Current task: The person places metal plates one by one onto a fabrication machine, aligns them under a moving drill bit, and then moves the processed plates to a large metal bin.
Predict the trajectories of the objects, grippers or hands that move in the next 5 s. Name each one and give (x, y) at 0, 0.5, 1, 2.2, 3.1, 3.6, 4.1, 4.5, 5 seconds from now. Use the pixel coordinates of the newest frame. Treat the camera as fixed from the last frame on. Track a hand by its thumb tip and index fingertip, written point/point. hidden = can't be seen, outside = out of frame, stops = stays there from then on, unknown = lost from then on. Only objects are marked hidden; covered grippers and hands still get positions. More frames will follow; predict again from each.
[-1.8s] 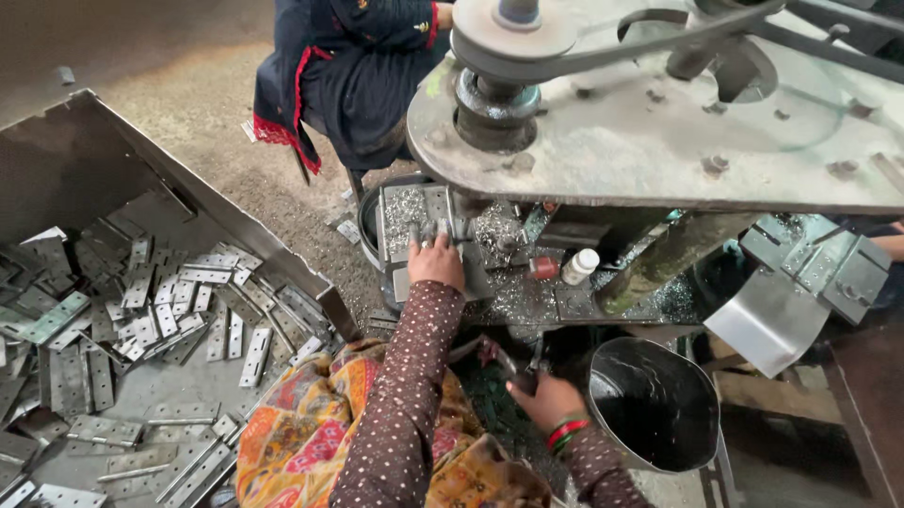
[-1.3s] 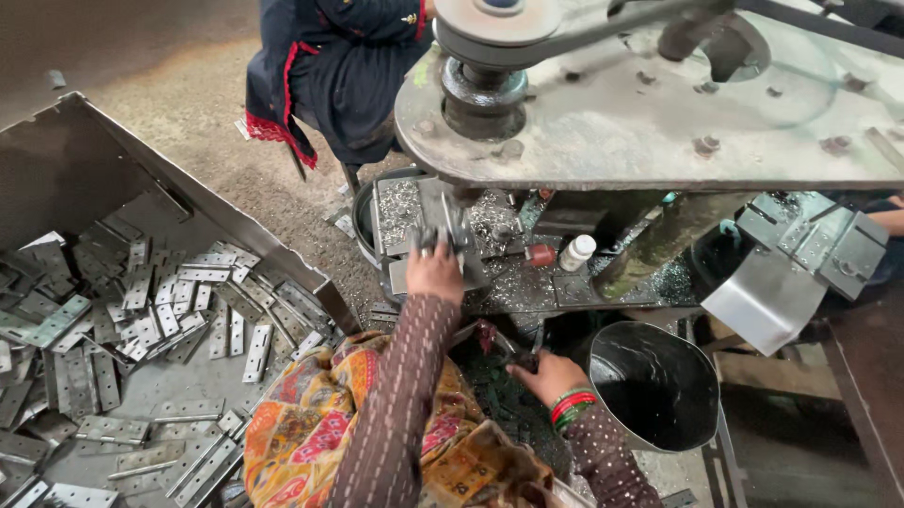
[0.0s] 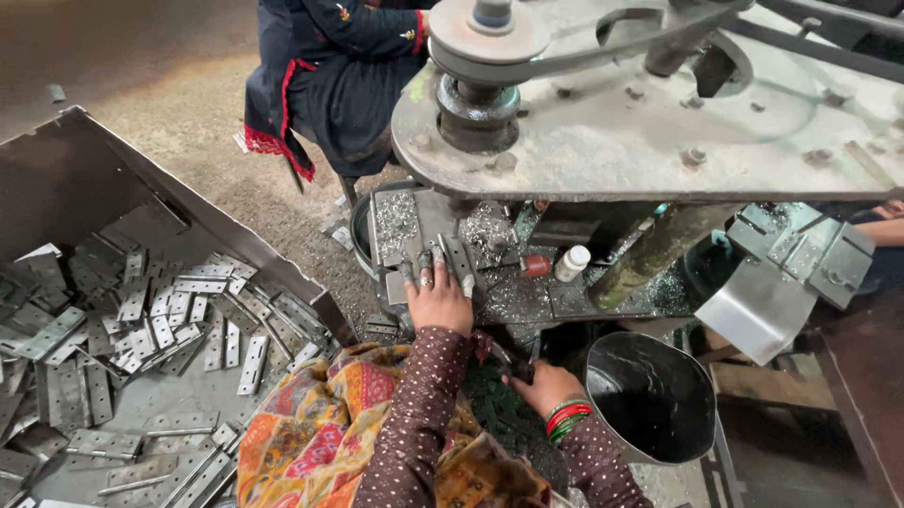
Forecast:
steel hinge plate with holes: (452, 261) (444, 249) (440, 248) (435, 224) (442, 208) stops
steel hinge plate with holes: hidden hidden hidden hidden hidden (239, 365) (263, 353) (270, 353) (417, 275)
drill press lever handle: (518, 368) (514, 367) (512, 381) (514, 384) (525, 371) (544, 346) (543, 343) (538, 346) (524, 357)
left hand: (464, 289)/(449, 272) (455, 282)/(445, 269) (453, 279)/(447, 261) (445, 266)/(444, 260) (446, 289)/(441, 275) (263, 365)/(258, 354) (270, 364)/(261, 351) (265, 382)/(254, 363) (391, 300)/(400, 281)
right hand: (506, 378)/(536, 372) (504, 377)/(531, 376) (501, 380)/(522, 373) (502, 388)/(521, 382) (513, 379)/(532, 374) (529, 357)/(559, 366) (530, 357)/(560, 365) (527, 358)/(555, 360) (512, 368)/(547, 364)

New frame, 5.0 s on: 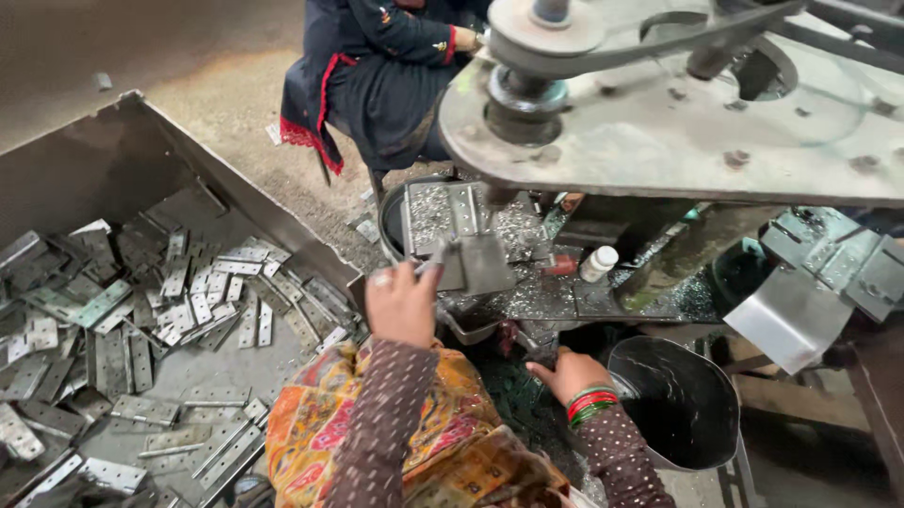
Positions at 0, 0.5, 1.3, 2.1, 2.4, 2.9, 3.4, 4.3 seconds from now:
steel hinge plate with holes: (468, 210) (468, 210) (463, 200) (460, 190) hidden hidden hidden hidden
steel hinge plate with holes: (445, 265) (456, 270) (472, 244) (468, 230) (472, 229) (471, 221) (465, 213) (480, 253)
drill press lever handle: (541, 356) (540, 352) (540, 360) (532, 383) (543, 373) (538, 381) (535, 383) (542, 363)
left hand: (419, 288)/(428, 270) (449, 311)/(429, 281) (481, 279)/(477, 264) (481, 264)/(478, 257) (480, 264)/(478, 262) (477, 260)/(475, 257) (477, 247)/(475, 243) (493, 264)/(487, 255)
right hand: (529, 365)/(563, 364) (531, 363)/(563, 366) (533, 373)/(560, 371) (523, 387)/(545, 388) (530, 381)/(550, 377) (527, 382)/(550, 378) (526, 387)/(547, 381) (531, 372)/(561, 371)

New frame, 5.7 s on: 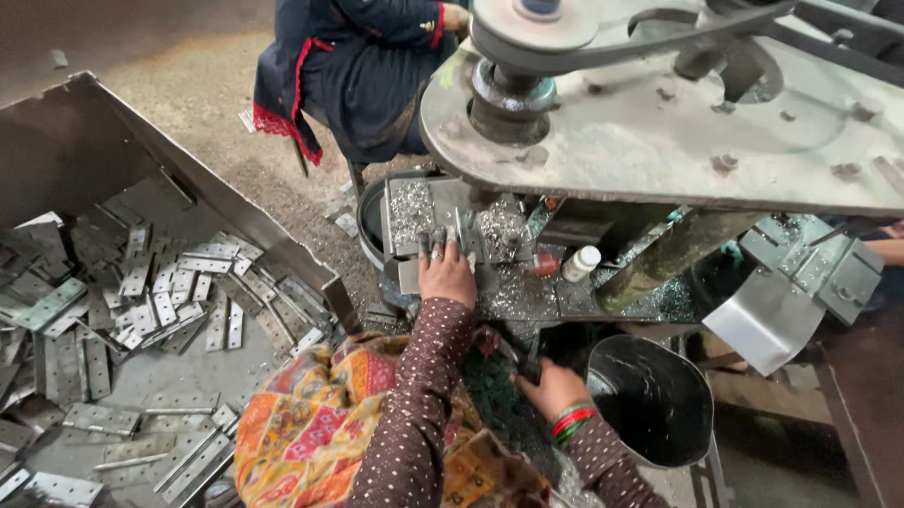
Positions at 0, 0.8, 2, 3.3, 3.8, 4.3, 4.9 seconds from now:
steel hinge plate with holes: (455, 233) (454, 216) (463, 202) (463, 202) (463, 202) (463, 202) (460, 196)
steel hinge plate with holes: hidden hidden hidden (239, 279) (304, 321) (474, 261) (467, 243)
drill press lever handle: (525, 367) (519, 378) (550, 343) hidden (538, 354) (532, 357) (527, 378)
left hand: (466, 264)/(462, 258) (461, 259)/(457, 256) (353, 307)/(326, 292) (265, 277)/(263, 261) (291, 364)/(285, 332) (488, 299)/(483, 276) (477, 278)/(469, 267)
right hand: (517, 383)/(539, 376) (508, 386)/(531, 376) (540, 353)/(569, 351) unknown

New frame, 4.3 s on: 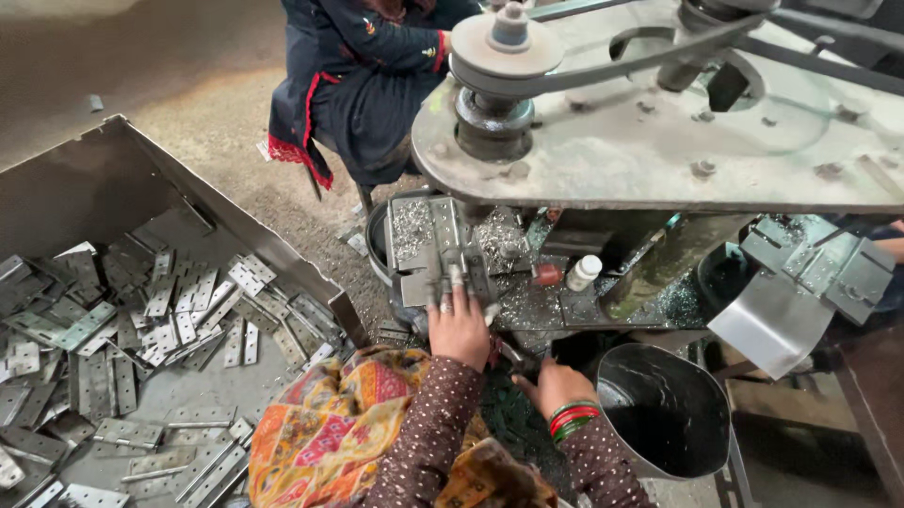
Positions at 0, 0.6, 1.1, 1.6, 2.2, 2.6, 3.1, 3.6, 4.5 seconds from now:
steel hinge plate with holes: (449, 223) (448, 210) (444, 205) hidden hidden hidden hidden hidden hidden
steel hinge plate with holes: (463, 274) (457, 255) (453, 245) (449, 240) (448, 230) (442, 220) (461, 289) (439, 271) (454, 261)
drill press lever handle: (525, 367) (524, 388) (525, 377) (529, 371) (526, 373) (519, 387) (528, 366) stops
left hand: (478, 310)/(472, 288) (467, 290)/(460, 279) (466, 277)/(463, 264) (458, 275)/(457, 269) (453, 272)/(454, 269) (453, 264)/(453, 263) (470, 324)/(469, 304) (479, 288)/(466, 261) (468, 288)/(457, 274)
right hand: (515, 377)/(549, 373) (513, 396)/(539, 397) (516, 392)/(545, 390) (516, 389)/(536, 388) (514, 388)/(543, 389) (509, 393)/(529, 385) (517, 382)/(542, 381) (516, 383)/(543, 380) (516, 385)/(543, 388)

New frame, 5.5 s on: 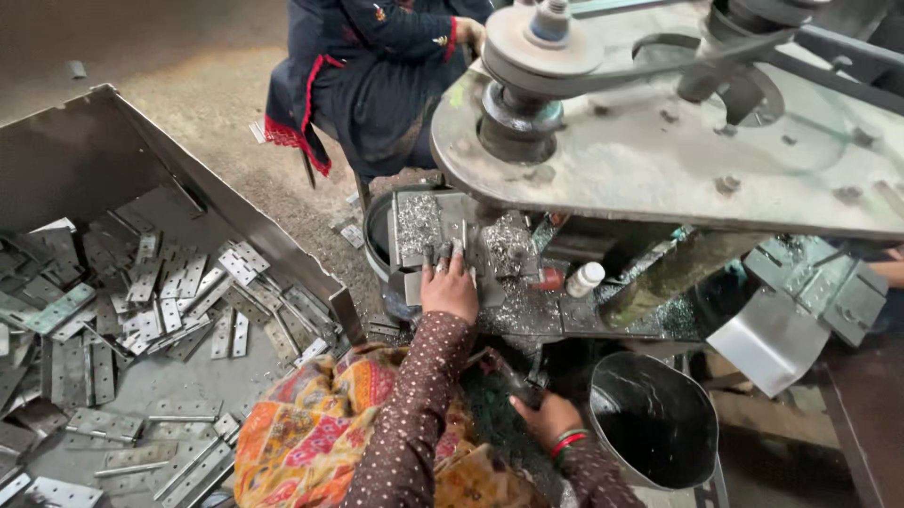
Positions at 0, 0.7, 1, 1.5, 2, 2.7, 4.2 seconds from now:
steel hinge plate with holes: (458, 243) (452, 221) (451, 215) (462, 205) stops
steel hinge plate with holes: hidden hidden hidden hidden (196, 298) (221, 309) (465, 246)
drill press lever handle: (525, 391) (531, 371) (524, 388) (542, 354) (565, 349) (561, 346) (534, 360)
left hand: (470, 277)/(469, 269) (462, 267)/(461, 257) (465, 257)/(464, 255) (351, 331)/(337, 320) (221, 303)/(214, 290) (231, 324)/(229, 322) (476, 283)/(471, 273)
right hand: (513, 394)/(526, 396) (518, 386)/(534, 385) (511, 389)/(531, 387) (533, 366)/(557, 379) (547, 358)/(568, 364) (551, 369)/(561, 361) (524, 371)/(554, 372)

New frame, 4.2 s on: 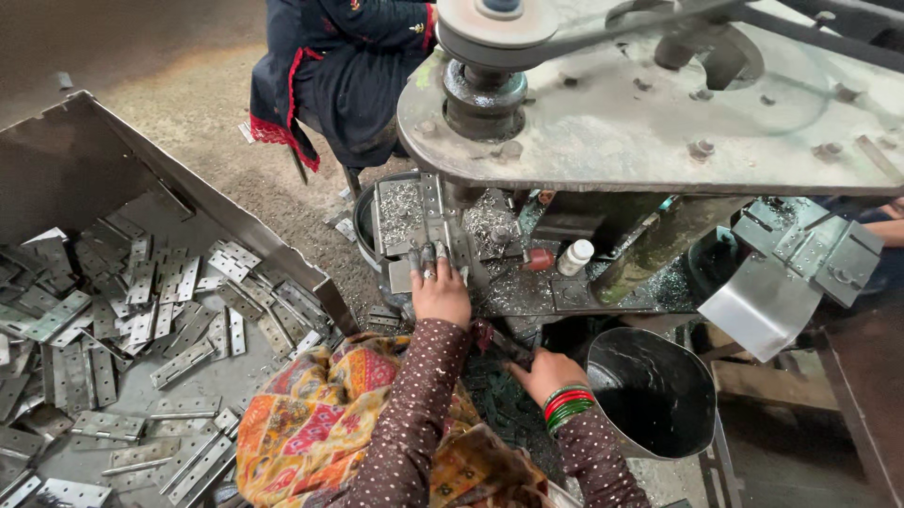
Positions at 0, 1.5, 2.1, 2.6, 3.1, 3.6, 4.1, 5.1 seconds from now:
steel hinge plate with holes: (442, 243) (436, 221) (434, 209) (457, 255) (453, 255) (452, 264) (444, 243) (442, 245)
drill press lever handle: (518, 354) (512, 380) (511, 381) (520, 359) (520, 358) (519, 360) (518, 369) (524, 368)
left hand: (455, 280)/(450, 270) (450, 250)/(444, 251) (446, 251)/(446, 252) (463, 293)/(463, 282) (469, 268)/(464, 263) (461, 302)/(452, 279) (455, 280)/(450, 272) (453, 279)/(447, 270)
right hand: (508, 365)/(540, 365) (500, 388)/(522, 387) (500, 389)/(523, 389) (510, 369)/(541, 369) (508, 368)/(540, 366) (506, 369)/(538, 372) (506, 380)/(532, 378) (507, 377)/(528, 372)

